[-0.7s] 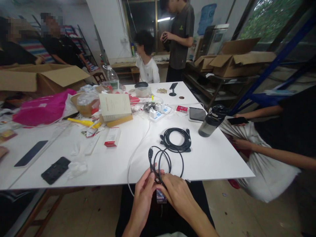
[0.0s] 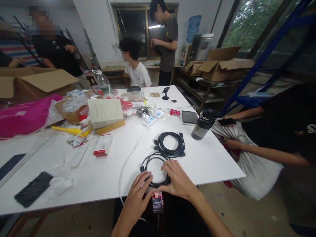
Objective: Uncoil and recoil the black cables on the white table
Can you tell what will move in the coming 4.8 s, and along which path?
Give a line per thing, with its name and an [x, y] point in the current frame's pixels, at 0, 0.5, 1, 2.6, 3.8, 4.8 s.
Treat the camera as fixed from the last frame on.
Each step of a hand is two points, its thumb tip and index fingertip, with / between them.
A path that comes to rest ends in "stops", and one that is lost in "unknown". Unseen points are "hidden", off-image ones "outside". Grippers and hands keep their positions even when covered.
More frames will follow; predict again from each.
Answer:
black cable: [157, 169] [158, 160] [158, 161] [158, 161] hidden hidden
black cable: [170, 143] [173, 136] [178, 124] [174, 172] [161, 162] [154, 159]
left hand: [153, 189]/[156, 177] [154, 177]/[154, 166] [154, 177]/[154, 167] [108, 174]/[121, 168] [145, 154]/[152, 156] [159, 176]/[157, 165]
right hand: [157, 186]/[161, 171] [171, 149]/[172, 146] [179, 124]/[182, 129] unknown

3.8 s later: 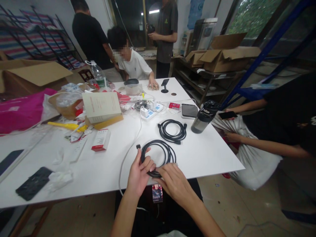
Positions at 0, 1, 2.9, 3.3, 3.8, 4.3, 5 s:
black cable: [159, 157] [151, 154] [151, 154] [151, 154] hidden hidden hidden
black cable: [172, 130] [170, 130] [200, 191] [168, 194] [153, 152] [150, 151] [149, 149]
black cable: hidden hidden [175, 130] [175, 130] [175, 130] [175, 130] [183, 142]
left hand: [143, 149]/[150, 151] [157, 170]/[155, 159] [116, 178]/[129, 168] [155, 175]/[165, 167] [132, 149]/[145, 148] [144, 157]/[134, 145] [158, 168]/[155, 158]
right hand: [156, 178]/[156, 170] [171, 142]/[170, 137] [259, 187]/[245, 184] [186, 214]/[176, 205] [155, 171]/[150, 168] [164, 150]/[162, 145] [178, 147]/[180, 151]

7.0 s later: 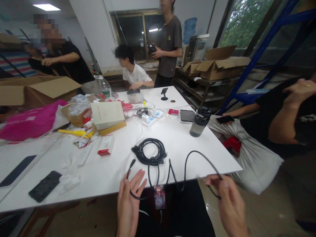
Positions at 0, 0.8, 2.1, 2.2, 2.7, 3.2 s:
black cable: [175, 179] [152, 146] [171, 142] stops
left hand: [128, 176]/[131, 171] [145, 149]/[143, 146] [143, 153]/[143, 150] stops
right hand: [220, 183]/[210, 179] [147, 162]/[146, 157] [185, 163]/[193, 151] [186, 162]/[193, 152] [181, 189]/[180, 185] [173, 203]/[165, 197]

